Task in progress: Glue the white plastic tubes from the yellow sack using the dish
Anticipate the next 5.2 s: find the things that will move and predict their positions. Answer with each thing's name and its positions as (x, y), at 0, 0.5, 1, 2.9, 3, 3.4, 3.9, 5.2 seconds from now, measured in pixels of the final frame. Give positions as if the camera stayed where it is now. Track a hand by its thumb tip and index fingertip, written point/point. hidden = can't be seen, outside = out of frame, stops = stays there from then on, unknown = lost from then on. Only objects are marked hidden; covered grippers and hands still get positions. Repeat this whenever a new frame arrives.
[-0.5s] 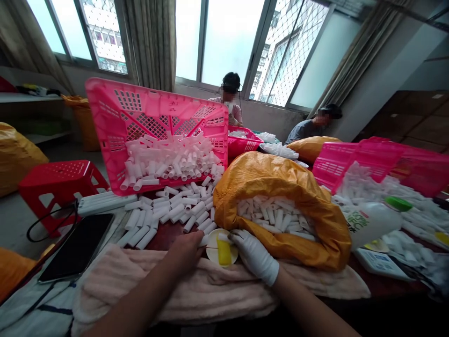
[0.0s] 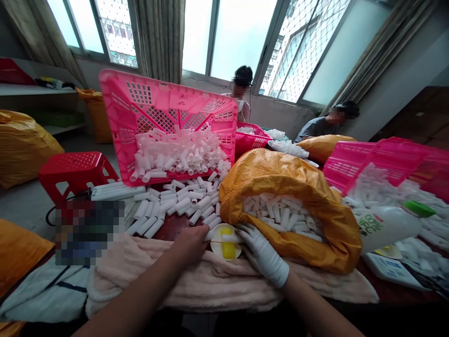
white plastic sleeve: (211, 234) (210, 234) (221, 247) hidden hidden hidden hidden hidden
white plastic tube: (231, 239) (229, 249) (233, 247) hidden hidden hidden hidden hidden
white plastic sleeve: hidden hidden hidden (209, 228) (209, 229) (212, 228) (211, 230) (221, 273)
white plastic tube: hidden hidden hidden hidden (227, 227) (228, 239) (226, 250) (230, 271)
left hand: (209, 239)/(207, 239) (209, 239)/(207, 238) (225, 250)/(223, 248) (208, 234)/(205, 234) (208, 235)/(206, 234) (209, 236)/(207, 234) (209, 236)/(207, 234) (231, 287)/(228, 282)
right hand: (242, 241)/(232, 234) (239, 251)/(231, 247) (245, 246)/(236, 240) unknown

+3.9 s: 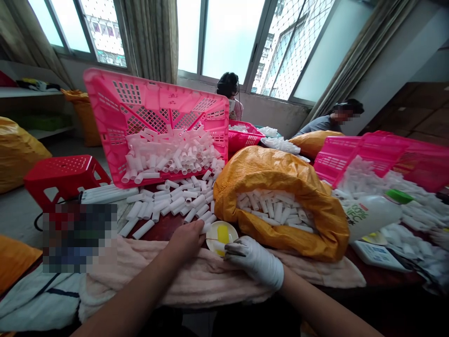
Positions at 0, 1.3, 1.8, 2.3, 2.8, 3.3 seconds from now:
white plastic sleeve: (206, 228) (216, 269) hidden hidden hidden hidden
white plastic tube: (220, 246) (224, 267) hidden hidden hidden hidden
white plastic sleeve: hidden hidden (151, 229) (199, 224) (203, 230) (205, 231)
white plastic tube: hidden hidden hidden hidden (224, 224) (224, 234)
left hand: (204, 234)/(202, 232) (226, 281)/(223, 277) (146, 230)/(146, 231) (200, 228)/(200, 227) (202, 235)/(201, 235) (202, 236)/(201, 235)
right hand: (231, 257)/(222, 256) (223, 249)/(224, 261) unknown

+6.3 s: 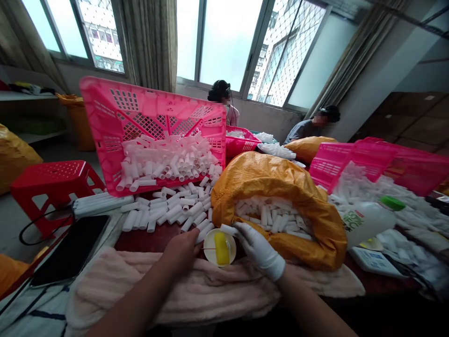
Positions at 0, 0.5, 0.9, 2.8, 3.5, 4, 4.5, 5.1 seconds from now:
white plastic tube: (229, 230) (222, 244) (222, 251) hidden hidden hidden hidden hidden
white plastic sleeve: hidden hidden hidden hidden (200, 241) (203, 241) (202, 241) (209, 247)
white plastic tube: hidden hidden hidden hidden (230, 230) (223, 242) (220, 256) (221, 245)
left hand: (202, 242)/(198, 241) (203, 243)/(199, 241) (203, 244)/(200, 241) (183, 232)/(187, 225) (202, 246)/(201, 243) (202, 247)/(202, 244) (203, 246)/(201, 244) (215, 256)/(212, 252)
right hand: (239, 230)/(233, 222) (232, 245)/(223, 240) (231, 253)/(225, 251) (323, 296)/(317, 289) (234, 232)/(228, 226) (234, 246)/(224, 240) (231, 260)/(223, 260) (236, 244)/(231, 239)

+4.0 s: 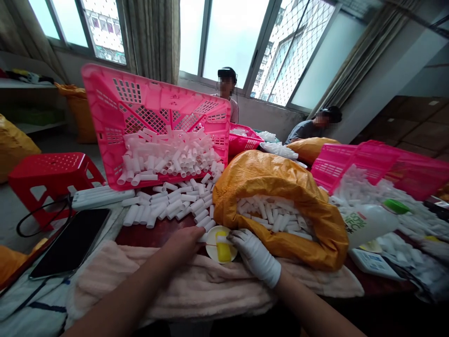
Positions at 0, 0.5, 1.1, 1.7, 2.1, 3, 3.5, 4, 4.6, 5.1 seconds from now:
white plastic sleeve: (204, 238) (204, 238) (211, 244) (228, 251) (237, 265) (238, 275) (283, 302) hidden hidden hidden
white plastic tube: (224, 240) (222, 253) (225, 243) (236, 248) (245, 262) (246, 271) (305, 309) hidden hidden hidden
white plastic sleeve: hidden hidden hidden hidden hidden hidden hidden hidden (200, 237) (209, 231)
white plastic tube: hidden hidden hidden hidden hidden hidden hidden hidden (260, 217) (249, 228)
left hand: (204, 244)/(203, 241) (204, 244)/(202, 241) (218, 253)/(214, 250) (226, 257)/(219, 255) (236, 274)/(230, 273) (238, 282)/(232, 282) (224, 248)/(229, 243) (196, 212)/(204, 205) (197, 241)/(201, 227) (201, 240)/(206, 228)
right hand: (236, 244)/(226, 238) (233, 258)/(225, 257) (240, 243)/(235, 238) (238, 240)/(235, 247) (247, 246)/(243, 258) (249, 253)/(244, 266) (310, 298)/(304, 289) (330, 294)/(324, 284) (262, 218)/(261, 213) unknown

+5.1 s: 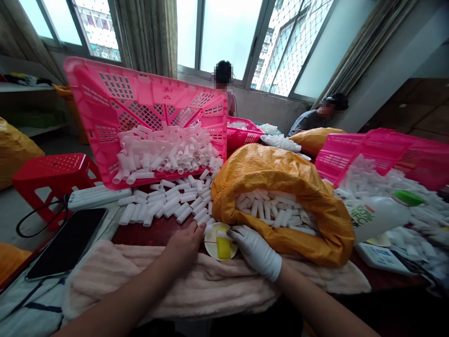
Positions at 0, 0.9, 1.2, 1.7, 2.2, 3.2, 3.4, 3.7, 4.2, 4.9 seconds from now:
white plastic sleeve: (207, 228) (205, 229) (211, 234) (215, 248) (223, 282) hidden hidden hidden hidden hidden
white plastic tube: (247, 224) (221, 251) (229, 236) (229, 245) (235, 278) hidden hidden hidden hidden hidden
white plastic sleeve: hidden hidden hidden hidden hidden hidden (186, 214) (198, 235) (202, 239) (204, 239)
left hand: (198, 237)/(204, 225) (200, 236)/(202, 224) (205, 239)/(211, 228) (216, 255)/(216, 247) (230, 282)/(226, 293) (180, 219)/(179, 219) (186, 222)/(182, 219) (196, 240)/(196, 240) (203, 244)/(198, 245) (205, 242)/(199, 243)

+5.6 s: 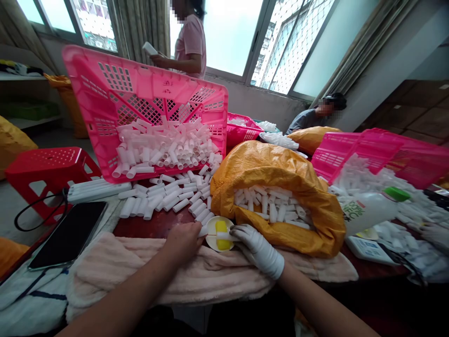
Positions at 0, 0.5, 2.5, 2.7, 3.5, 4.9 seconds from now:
white plastic sleeve: hidden hidden (196, 218) (205, 229) (201, 224) (204, 228)
white plastic tube: hidden hidden hidden hidden (241, 232) (223, 225)
left hand: (205, 233)/(198, 234) (204, 231)/(201, 227) (195, 221)/(196, 221) (204, 235)/(200, 234) (203, 228)/(199, 230) (204, 233)/(200, 233)
right hand: (236, 239)/(227, 234) (237, 233)/(233, 226) (265, 209)/(265, 209) (257, 196)/(261, 196) (248, 234)/(244, 230) (233, 228)/(224, 225)

